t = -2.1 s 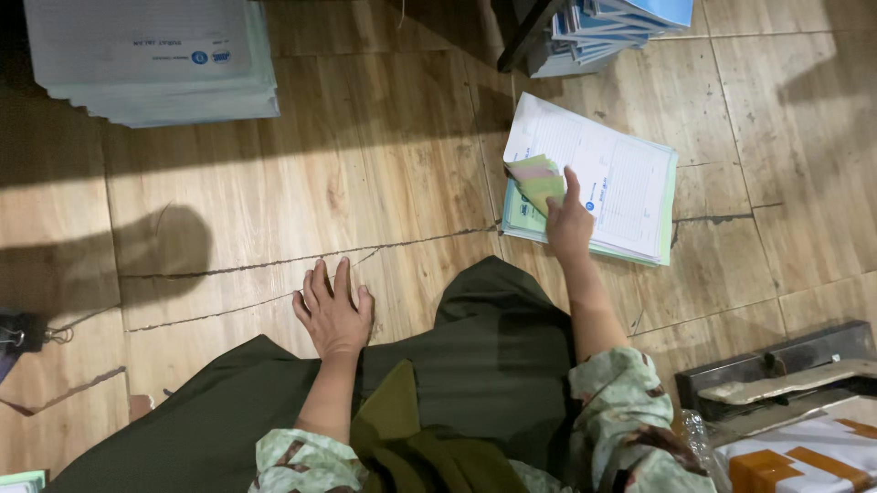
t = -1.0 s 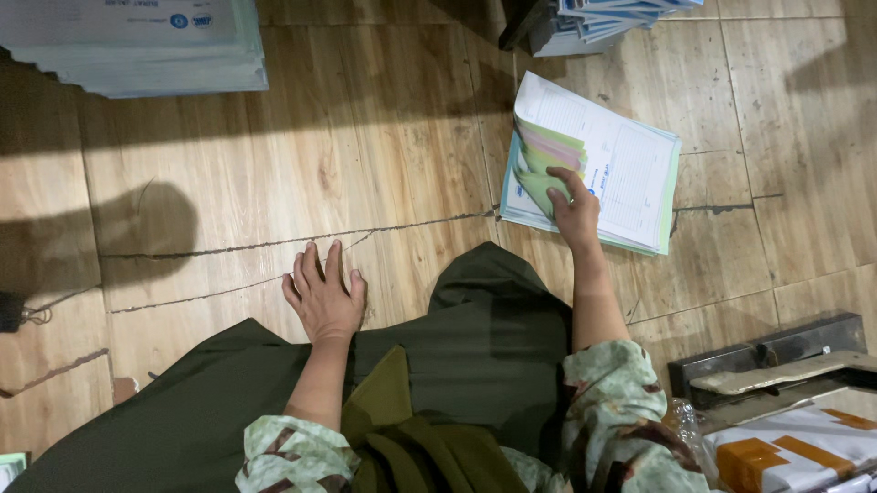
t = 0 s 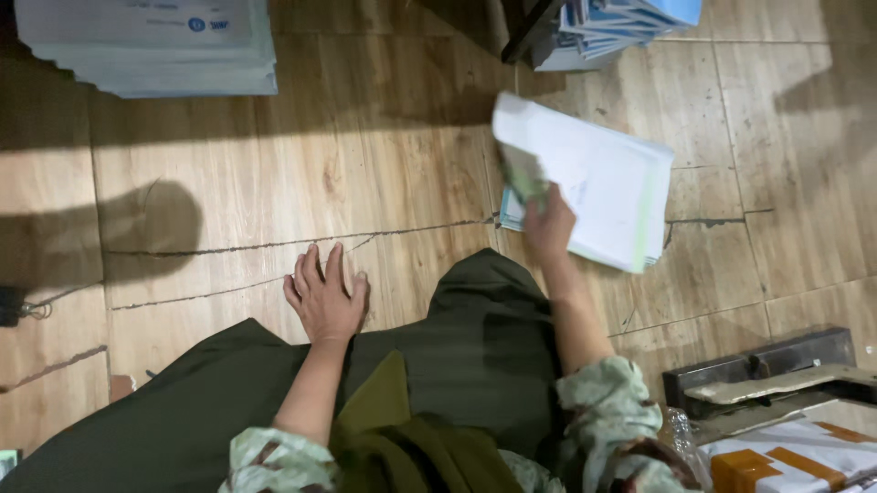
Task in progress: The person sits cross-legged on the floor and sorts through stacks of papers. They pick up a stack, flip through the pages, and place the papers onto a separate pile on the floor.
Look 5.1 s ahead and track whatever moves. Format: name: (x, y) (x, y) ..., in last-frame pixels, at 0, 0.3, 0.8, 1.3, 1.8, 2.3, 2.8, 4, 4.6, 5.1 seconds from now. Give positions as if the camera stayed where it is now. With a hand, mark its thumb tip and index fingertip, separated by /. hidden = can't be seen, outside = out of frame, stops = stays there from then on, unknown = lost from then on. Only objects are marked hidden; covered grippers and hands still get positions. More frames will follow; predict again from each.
bundle of white and green paper forms: (584, 181) (413, 243) (364, 255) (348, 260) (353, 259) (364, 233) (371, 249) (368, 227) stops
left hand: (362, 277)/(340, 248) (250, 246)/(319, 253) (288, 256)/(247, 243) (270, 287)/(245, 268) (271, 284)/(251, 272) (295, 291)/(258, 262) (290, 300)/(275, 263) (269, 296)/(216, 230) (315, 265)/(259, 202) (316, 282)/(272, 247)
right hand: (530, 199)/(544, 183) (381, 309)/(374, 283) (439, 250)/(465, 233) (422, 261)/(447, 240) (434, 249)/(452, 245) (446, 250)/(466, 240) (439, 261)/(452, 251) (476, 264)/(489, 270) (449, 249)/(451, 240) (416, 255)/(443, 248)

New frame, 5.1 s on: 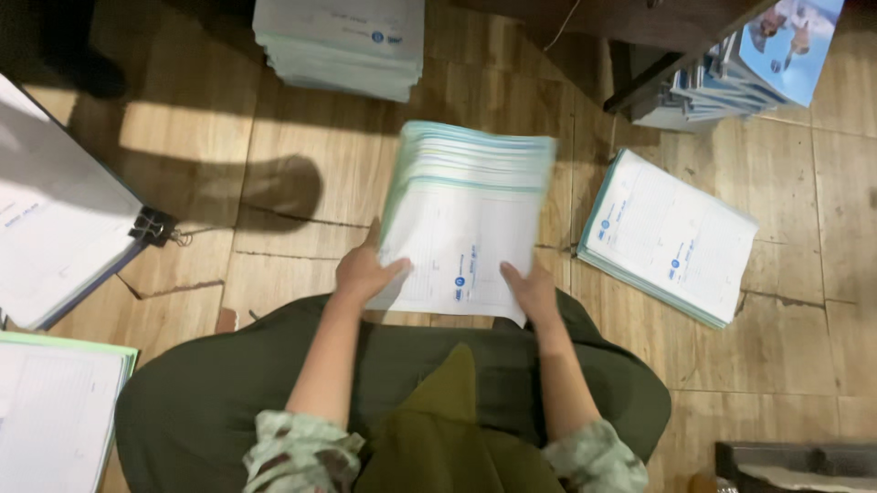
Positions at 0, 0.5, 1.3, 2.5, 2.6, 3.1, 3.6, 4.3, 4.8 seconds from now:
bundle of white and green paper forms: (463, 226) (499, 187) (463, 227) (478, 234) (478, 232) (475, 225) (483, 241) (473, 217) (470, 250)
left hand: (412, 261)/(378, 223) (386, 254)/(375, 216) (432, 262)/(399, 203) (386, 210)/(364, 174) (381, 205)/(368, 174) (405, 229)/(351, 173) (406, 244)/(399, 226) (395, 243)/(390, 233) (377, 239)/(340, 179)
right hand: (496, 260)/(519, 261) (546, 267)/(556, 252) (492, 264)/(519, 232) (597, 243)/(615, 217) (588, 241)/(616, 217) (550, 250)/(596, 219) (538, 261)/(559, 250) (528, 257)/(532, 248) (574, 272)/(588, 225)

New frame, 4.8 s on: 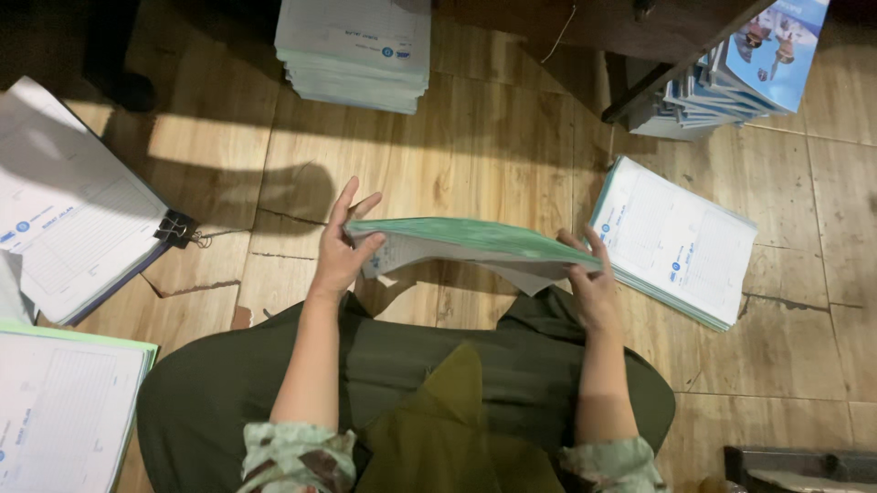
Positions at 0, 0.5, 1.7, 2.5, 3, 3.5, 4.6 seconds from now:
bundle of white and green paper forms: (474, 248) (482, 254) (479, 242) (487, 252) (465, 210) (470, 234) (497, 216)
left hand: (386, 237)/(352, 181) (412, 237)/(398, 223) (397, 240)/(381, 195) (412, 247)/(403, 231) (418, 243)/(399, 253) (358, 250)/(389, 256) (456, 235)/(439, 195)
right hand: (573, 269)/(587, 226) (549, 268)/(571, 249) (554, 263)/(570, 232) (546, 259)/(566, 265) (578, 194)/(612, 181) (504, 266)/(513, 257) (523, 246)/(529, 256)

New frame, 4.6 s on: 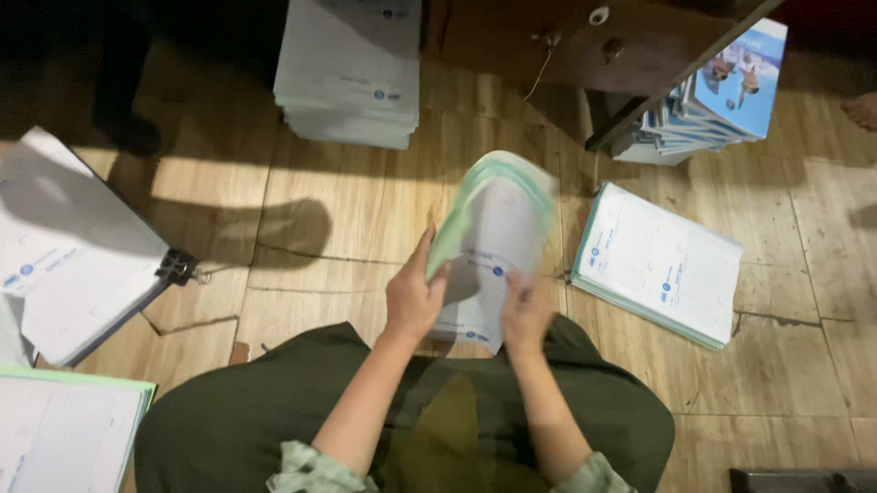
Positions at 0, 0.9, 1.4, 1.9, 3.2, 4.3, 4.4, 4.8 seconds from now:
bundle of white and green paper forms: (488, 246) (504, 275) (513, 253) (494, 238) (509, 289) (491, 284) (494, 286) (491, 230)
left hand: (449, 267)/(431, 229) (439, 273)/(422, 226) (443, 246)/(441, 232) (460, 279)/(444, 231) (443, 295)/(425, 242) (436, 281)/(443, 272) (435, 282)/(443, 272) (472, 282)/(446, 233)
right hand: (514, 275)/(522, 284) (562, 283)/(583, 248) (558, 265)/(570, 261) (509, 273)/(529, 262) (575, 308)/(566, 342) (552, 331)/(550, 315) (526, 302)/(525, 301) (497, 270)/(523, 259)

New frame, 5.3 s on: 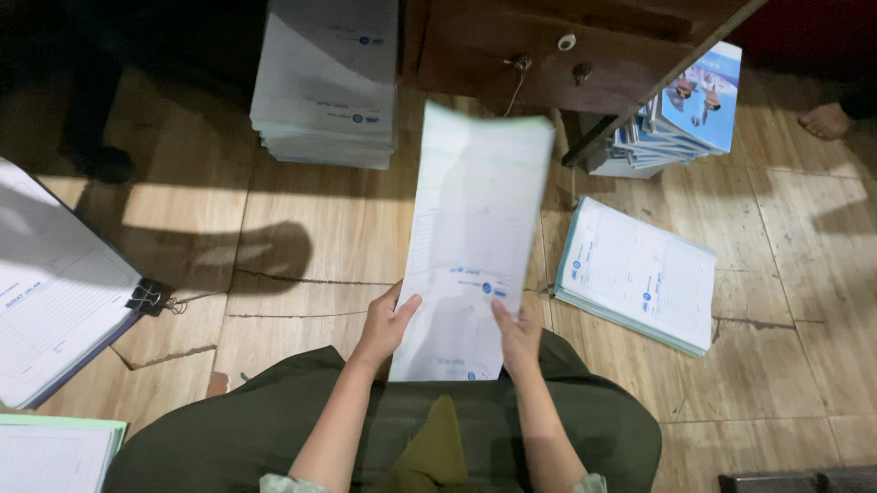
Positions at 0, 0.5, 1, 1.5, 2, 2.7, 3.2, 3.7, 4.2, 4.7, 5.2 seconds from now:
bundle of white and green paper forms: (473, 246) (486, 274) (484, 316) (469, 326) (472, 288) (438, 261) (449, 298) (447, 312) (440, 293) (440, 288) (437, 295)
left hand: (422, 295)/(420, 274) (411, 288)/(413, 264) (433, 324)/(427, 298) (430, 339)/(427, 316) (371, 291)/(364, 288) (379, 316)/(373, 272) (372, 300)/(354, 264) (381, 318)/(367, 302) (379, 305)/(370, 301) (408, 329)/(404, 341) (424, 339)/(409, 340)
right hand: (491, 300)/(496, 293) (531, 297)/(538, 285) (532, 325)/(535, 325) (466, 326)/(455, 298) (574, 286)/(579, 270) (472, 296)/(488, 285) (504, 310)/(523, 291) (489, 314)/(509, 320) (512, 284)/(530, 269) (481, 316)/(468, 328) (473, 324)/(467, 326)

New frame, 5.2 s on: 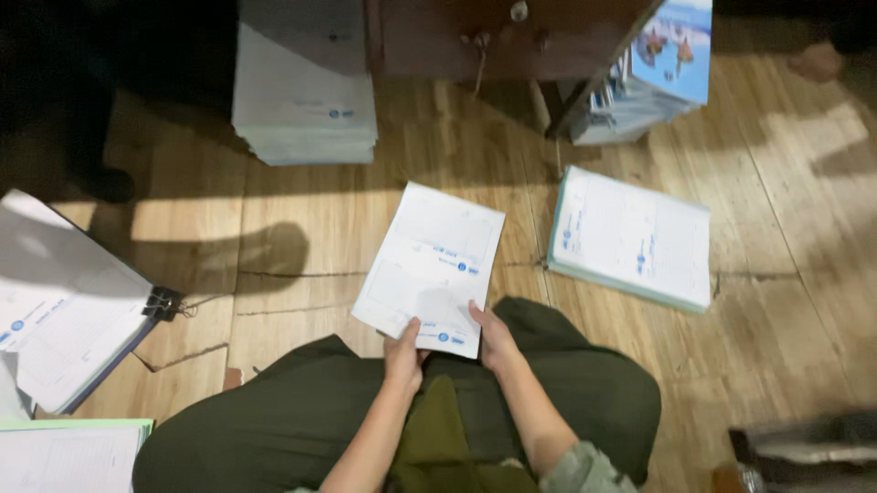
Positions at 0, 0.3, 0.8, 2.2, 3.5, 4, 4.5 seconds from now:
bundle of white and green paper forms: (430, 270) (342, 247) (158, 96) hidden hidden hidden hidden
left hand: (419, 311)/(407, 315) (320, 323)/(317, 300) (113, 125)/(113, 96) (455, 295)/(436, 291) (420, 322)/(418, 311) stops
right hand: (467, 294)/(464, 298) (493, 280)/(468, 286) (454, 285)/(443, 290) (583, 268)/(559, 264) (563, 242)/(567, 245) (564, 250)/(550, 243) (568, 245)/(562, 240)

